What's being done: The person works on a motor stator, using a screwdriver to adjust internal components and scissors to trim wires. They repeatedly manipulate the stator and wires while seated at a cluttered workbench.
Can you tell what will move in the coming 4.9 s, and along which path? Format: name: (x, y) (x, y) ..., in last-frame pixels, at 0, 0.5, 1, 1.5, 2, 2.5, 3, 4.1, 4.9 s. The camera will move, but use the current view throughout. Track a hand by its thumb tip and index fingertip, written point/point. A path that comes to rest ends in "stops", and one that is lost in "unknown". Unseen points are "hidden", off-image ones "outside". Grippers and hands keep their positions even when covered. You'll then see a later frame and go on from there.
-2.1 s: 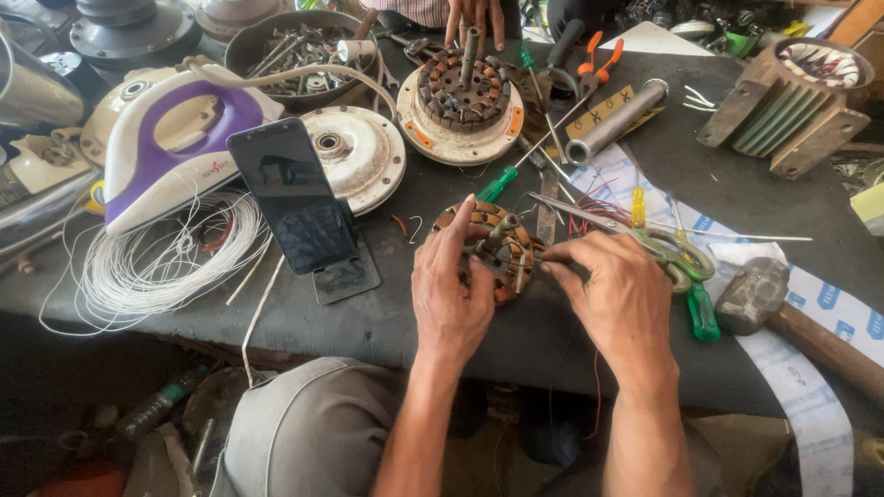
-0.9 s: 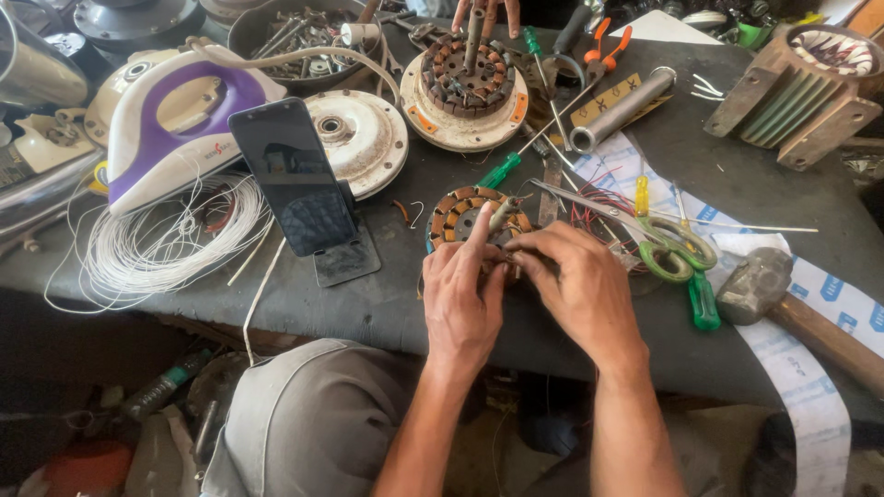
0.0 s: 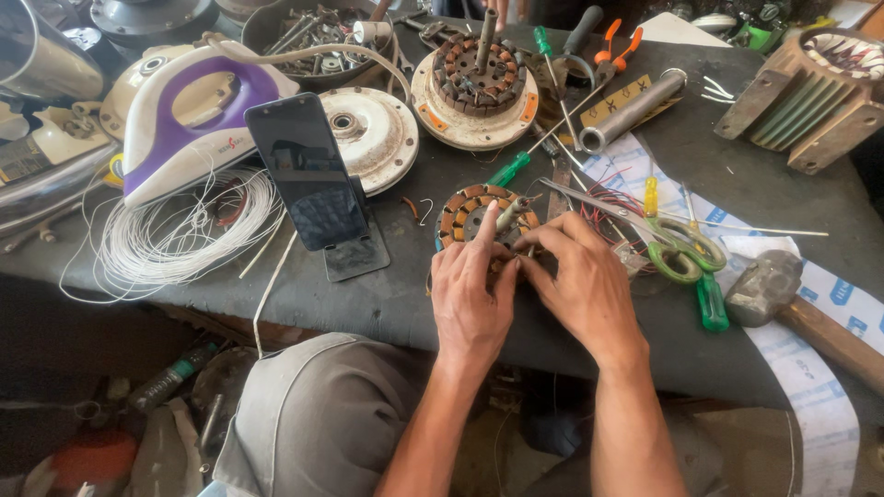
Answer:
green-handled scissors: (649, 229) (649, 229) (647, 226) (665, 225) (668, 225) (665, 225) (671, 221) (669, 230) (669, 230)
green-handled screwdriver: (709, 291) (709, 291) (725, 256) (740, 226) (739, 216) (737, 228) (736, 241) (714, 290) (714, 290)
left hand: (514, 261)/(491, 202) (517, 264)/(496, 202) (516, 264)/(495, 200) (519, 267)/(499, 201) (515, 263)/(493, 203) (502, 262)/(475, 201) (506, 262)/(470, 200) (512, 268)/(504, 205) (517, 271)/(507, 208)
right hand: (522, 261)/(524, 241) (539, 270)/(548, 252) (645, 246)/(658, 225) (659, 247)/(660, 227) (684, 233)/(689, 215) (647, 239)/(654, 219) (610, 242)/(617, 219) (532, 276)/(533, 257) (536, 276)/(545, 261)

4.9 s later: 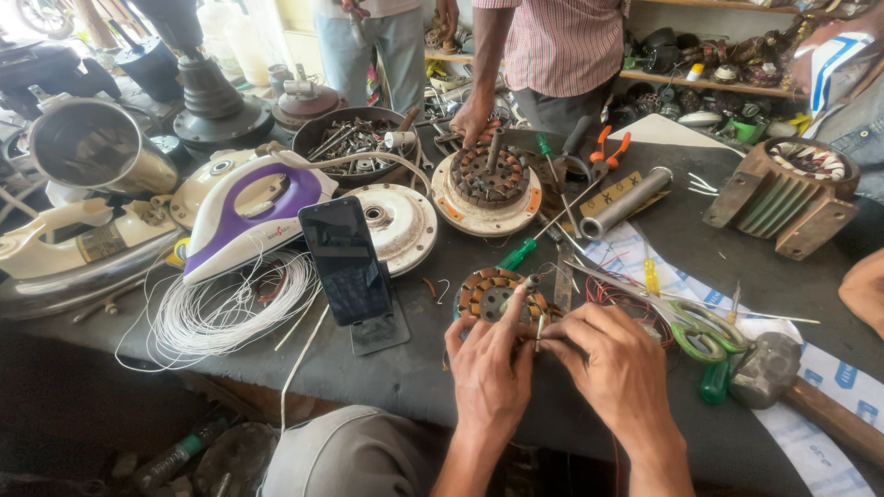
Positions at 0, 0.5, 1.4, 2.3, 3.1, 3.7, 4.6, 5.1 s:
green-handled scissors: (666, 308) (666, 308) (666, 308) (666, 308) (666, 308) (640, 299) (605, 337) (605, 337)
left hand: (528, 341)/(516, 284) (529, 340)/(517, 284) (525, 335)/(512, 281) (514, 330)/(500, 280) (519, 330)/(505, 278) (519, 332)/(504, 278) (518, 339)/(501, 281) (514, 339)/(496, 282)
right hand: (545, 345)/(552, 332) (543, 340)/(557, 331) (543, 334)/(549, 322) (542, 338)/(542, 316) (541, 330)/(545, 318) (639, 305)/(641, 288) (624, 316)/(632, 313) (593, 275)/(595, 268)

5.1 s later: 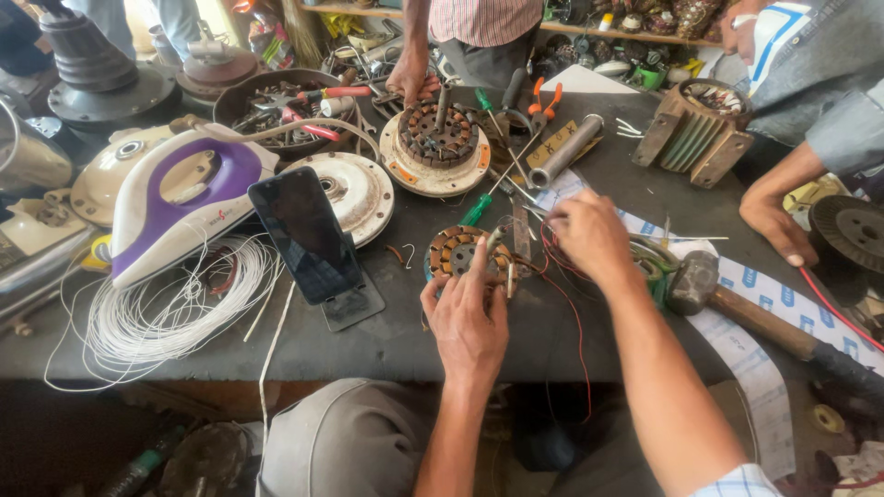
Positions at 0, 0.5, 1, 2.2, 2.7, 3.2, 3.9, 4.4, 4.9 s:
green-handled scissors: (633, 248) (633, 248) (633, 248) (633, 248) (633, 248) (633, 248) (633, 248) (609, 242) (642, 252)
left hand: (498, 287)/(478, 238) (493, 289)/(477, 236) (484, 288)/(471, 245) (478, 289)/(466, 251) (479, 289)/(468, 251) (588, 302)/(594, 243) (580, 290)/(585, 235) (568, 278)/(569, 239) (557, 285)/(556, 235)
right hand: (551, 223)/(551, 216) (566, 253)/(576, 249) (572, 258)/(569, 243) (580, 256)/(574, 237) (585, 256)/(581, 247) (604, 296)/(606, 272) (603, 267)/(602, 253) (634, 268)/(626, 233) (645, 285)/(646, 243)

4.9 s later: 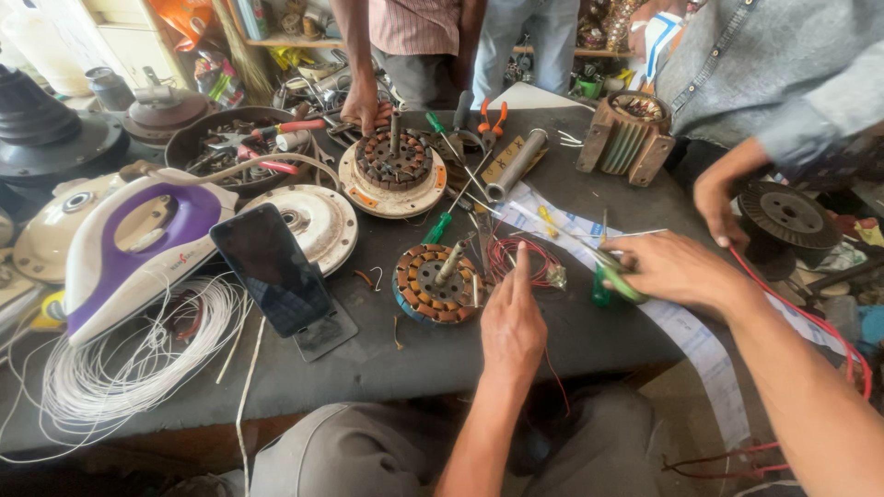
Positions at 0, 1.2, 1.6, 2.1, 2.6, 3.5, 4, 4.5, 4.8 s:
green-handled scissors: (591, 254) (564, 314) (564, 314) (569, 325) (579, 268) stops
short white insulation sleeve: hidden (498, 273) (498, 273) (500, 272) (517, 269) hidden hidden (480, 274) (503, 248)
left hand: (523, 291)/(517, 244) (513, 284)/(475, 247) (515, 284)/(473, 246) (513, 285)/(473, 247) (531, 293)/(501, 249) (438, 288)/(415, 246) (475, 297)/(451, 241) (471, 293)/(443, 240) (471, 294)/(442, 241)
right hand: (602, 282)/(599, 243) (595, 317)/(556, 332) (590, 316)/(551, 330) (598, 333)/(560, 340) (600, 303)/(596, 252) (476, 328)/(477, 293) (484, 290)/(487, 278) (485, 279)/(491, 281) (511, 261)/(507, 260)

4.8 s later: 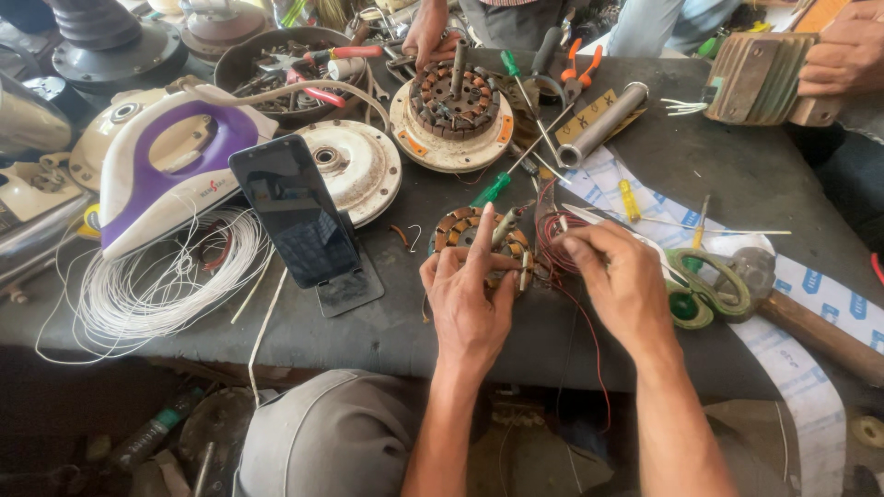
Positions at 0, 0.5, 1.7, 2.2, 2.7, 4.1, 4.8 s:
short white insulation sleeve: (564, 225) (566, 252) (558, 266) (551, 262) (543, 257) (527, 257) (530, 258)
left hand: (513, 274)/(486, 206) (515, 274)/(492, 208) (519, 275)/(494, 208) (512, 278)/(477, 209) (509, 279)/(474, 210) (497, 259)/(496, 187) (496, 265)/(491, 184)
right hand: (570, 242)/(566, 240) (558, 262)/(562, 232) (537, 265)/(546, 263) (530, 265)/(532, 245) (533, 269)/(534, 241) (514, 262)/(524, 247) (542, 261)/(546, 245)

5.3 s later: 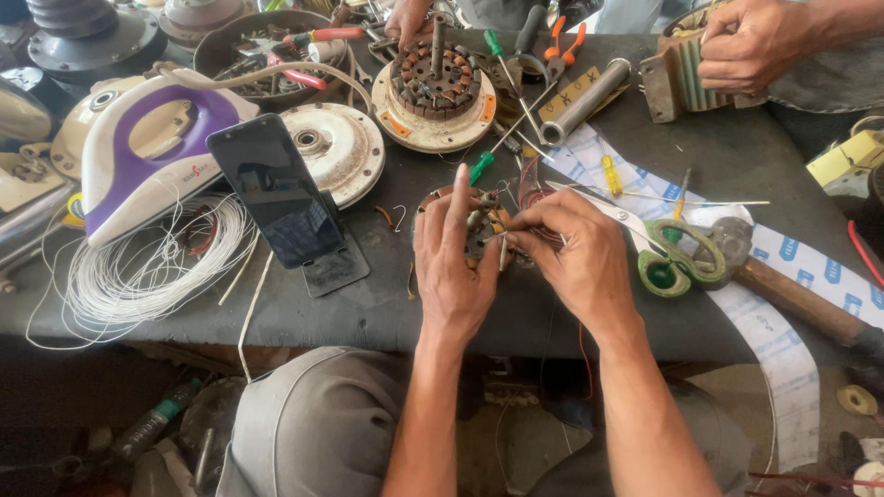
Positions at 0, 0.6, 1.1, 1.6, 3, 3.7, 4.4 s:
copper-wound fan stator with blue rim: (466, 232) (459, 232) (458, 234) (462, 232) (452, 231) stops
left hand: (496, 240)/(458, 166) (495, 245)/(464, 176) (493, 250)/(454, 177) (490, 255)/(445, 179) (486, 258)/(464, 187) (486, 260)/(463, 190) (482, 261)/(449, 195)
right hand: (509, 239)/(516, 220) (512, 231)/(520, 221) (517, 234)/(512, 222) (507, 257)/(507, 237) (505, 258)/(502, 241) (503, 257)/(506, 245) (504, 260)/(514, 250)

